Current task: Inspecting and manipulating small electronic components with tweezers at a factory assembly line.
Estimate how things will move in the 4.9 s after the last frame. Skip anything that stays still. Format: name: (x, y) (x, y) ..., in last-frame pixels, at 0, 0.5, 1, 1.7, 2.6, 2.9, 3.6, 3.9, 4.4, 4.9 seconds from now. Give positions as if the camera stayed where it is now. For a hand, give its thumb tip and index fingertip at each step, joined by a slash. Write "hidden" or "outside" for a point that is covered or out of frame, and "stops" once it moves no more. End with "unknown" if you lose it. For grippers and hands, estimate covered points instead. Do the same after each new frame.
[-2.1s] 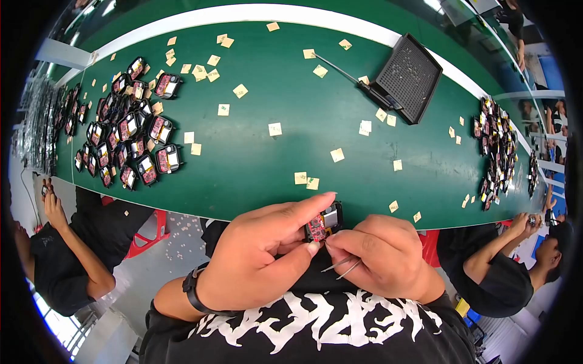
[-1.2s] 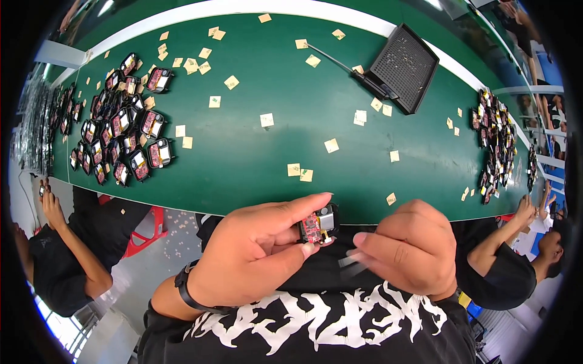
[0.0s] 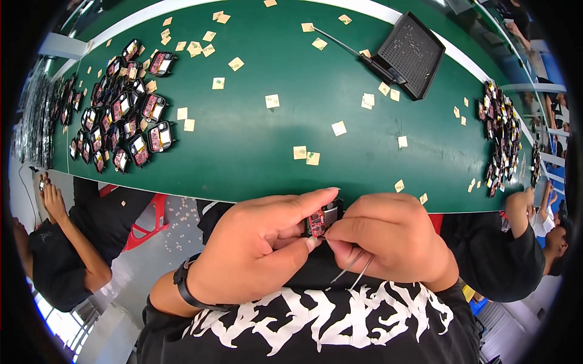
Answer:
small black device with red circuit board: (322, 219) (322, 221) (318, 222) (316, 229) (316, 230) (316, 227) (316, 225) (317, 220) (314, 216) (311, 213)
metal tweezers: (353, 270) (348, 275) (337, 275) (334, 275) (333, 277) (348, 271) (350, 243) (344, 247) (340, 239) (335, 238)
left hand: (304, 243)/(326, 195) (305, 243)/(328, 195) (297, 244)/(326, 196) (300, 248)/(328, 204) (296, 247)/(328, 203) (293, 245)/(322, 203) (300, 247)/(327, 198) (303, 243)/(323, 190) (301, 240)/(319, 182) (297, 239)/(316, 180)
right hand: (343, 246)/(335, 231) (347, 254)/(338, 236) (340, 250)/(338, 236) (339, 251)/(333, 244) (341, 265)/(335, 252) (332, 254)/(332, 244) (351, 257)/(354, 227) (368, 258)/(362, 239) (367, 253)/(364, 234) (360, 250)/(356, 237)

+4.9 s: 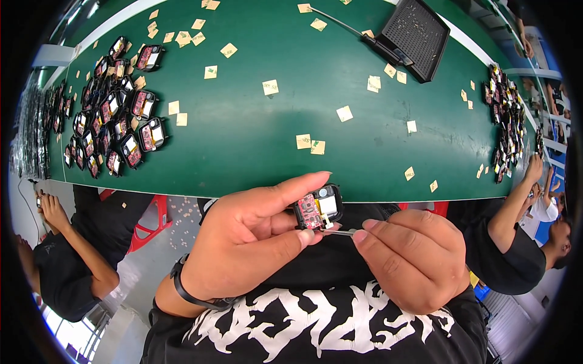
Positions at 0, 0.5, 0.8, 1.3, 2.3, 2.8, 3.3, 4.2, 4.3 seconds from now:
small black device with red circuit board: (319, 207) (317, 211) (320, 217) (323, 222) (322, 224) (322, 223) (322, 222) (320, 227) (320, 227)
metal tweezers: (346, 233) (341, 236) (344, 242) (347, 247) (353, 243) stops
left hand: (305, 236)/(323, 171) (299, 240)/(324, 179) (303, 245)/(324, 181) (308, 252)/(329, 190) (306, 249)/(329, 189) (300, 249)/(325, 191) (302, 247)/(328, 188) (300, 251)/(329, 193) (300, 251)/(329, 193)
right hand: (373, 244)/(369, 232) (369, 245)/(367, 239) (367, 255)/(361, 245) (371, 256)/(367, 248) (377, 255)/(373, 243) (376, 258)/(373, 247) (374, 260)/(371, 246) (376, 257)/(375, 249) (377, 257)/(375, 249)

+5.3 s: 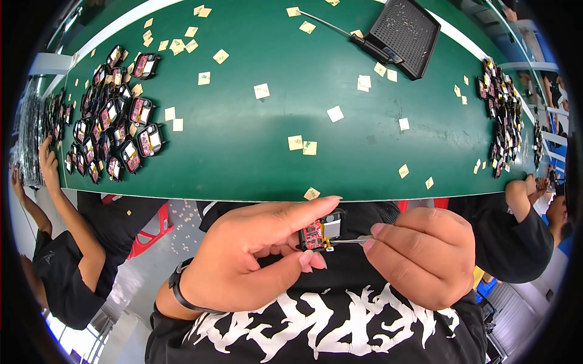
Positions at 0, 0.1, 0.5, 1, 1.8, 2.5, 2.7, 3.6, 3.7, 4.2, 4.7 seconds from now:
metal tweezers: (357, 240) (355, 240) (350, 239) (345, 236) (356, 246) (353, 245) (350, 246) (365, 284) (365, 284) (362, 287) (353, 285)
left hand: (294, 256)/(327, 203) (294, 256)/(328, 203) (301, 257)/(338, 197) (300, 250)/(329, 191) (299, 253)/(331, 198) (297, 252)/(330, 199) (298, 252)/(332, 198) (301, 250)/(332, 201) (301, 250)/(332, 202) (297, 254)/(329, 207) (300, 252)/(334, 203)
right hand: (384, 251)/(378, 243) (383, 253)/(376, 242) (373, 253)/(368, 237) (355, 243)/(362, 231) (379, 260)/(379, 251) (383, 258)/(380, 246) (380, 260)/(376, 248) (355, 249)/(340, 234) (355, 249)/(340, 234) (355, 254)/(343, 241) (355, 253)/(344, 240)

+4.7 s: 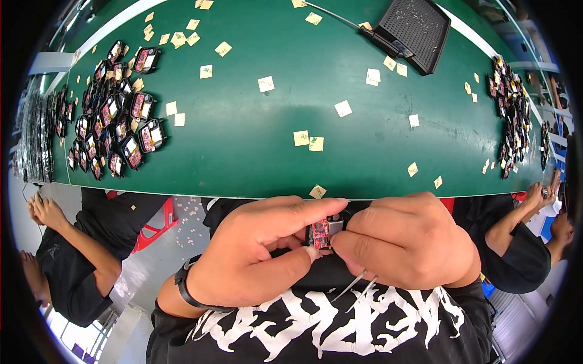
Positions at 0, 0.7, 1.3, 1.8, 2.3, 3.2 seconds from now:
metal tweezers: (358, 287) (349, 286) (346, 286) (352, 272) (356, 271) (368, 270)
right hand: (361, 253)/(351, 240) (355, 252)/(356, 244) (357, 250)/(357, 244) (345, 254)/(346, 244) (354, 259)/(346, 249) (349, 256)/(343, 245)

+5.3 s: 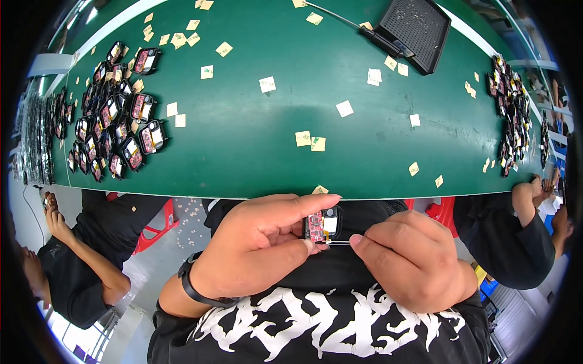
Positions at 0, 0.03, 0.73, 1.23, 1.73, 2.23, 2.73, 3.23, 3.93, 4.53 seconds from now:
small black device with red circuit board: (322, 226) (322, 226) (320, 221) (318, 217) (315, 215) (318, 216) (318, 219) (317, 219) (319, 220) (320, 222)
metal tweezers: (343, 243) (342, 243) (337, 240) (333, 235) (329, 232) (351, 234) (336, 235) (332, 233) (335, 232) (332, 236)
left hand: (306, 245)/(337, 196) (305, 245)/(337, 197) (307, 240)/(333, 192) (300, 238)/(327, 189) (300, 236)/(323, 184) (298, 237)/(325, 189) (296, 240)/(323, 193) stops
right hand: (371, 254)/(366, 240) (372, 254)/(366, 239) (368, 253)/(358, 236) (362, 247)/(359, 241) (364, 252)/(351, 229) (385, 256)/(376, 233) (367, 251)/(359, 231) (363, 251)/(355, 231) (368, 247)/(360, 232) (363, 257)/(353, 236)

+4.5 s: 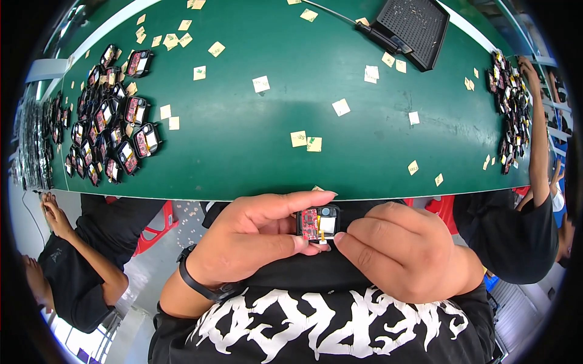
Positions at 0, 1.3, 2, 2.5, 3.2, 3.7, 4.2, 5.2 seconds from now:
small black device with red circuit board: (319, 223) (319, 221) (318, 220) (310, 247) (269, 300) (271, 288) (259, 280) (263, 276)
metal tweezers: (331, 237) (337, 232) (343, 236) (378, 270) (335, 318) (300, 338) (292, 310) (297, 296)
left hand: (301, 245)/(325, 196) (302, 244)/(325, 195) (304, 241)/(327, 192) (284, 277)/(315, 198) (241, 313)/(286, 253) (240, 312)/(274, 232) (236, 309)/(266, 220) (239, 306)/(278, 219)
right hand: (362, 258)/(352, 238) (374, 251)/(363, 231) (380, 252)/(369, 234) (420, 266)/(417, 257) (434, 307)/(403, 317) (420, 321)/(391, 339) (351, 292)/(325, 314) (356, 272)/(332, 302)

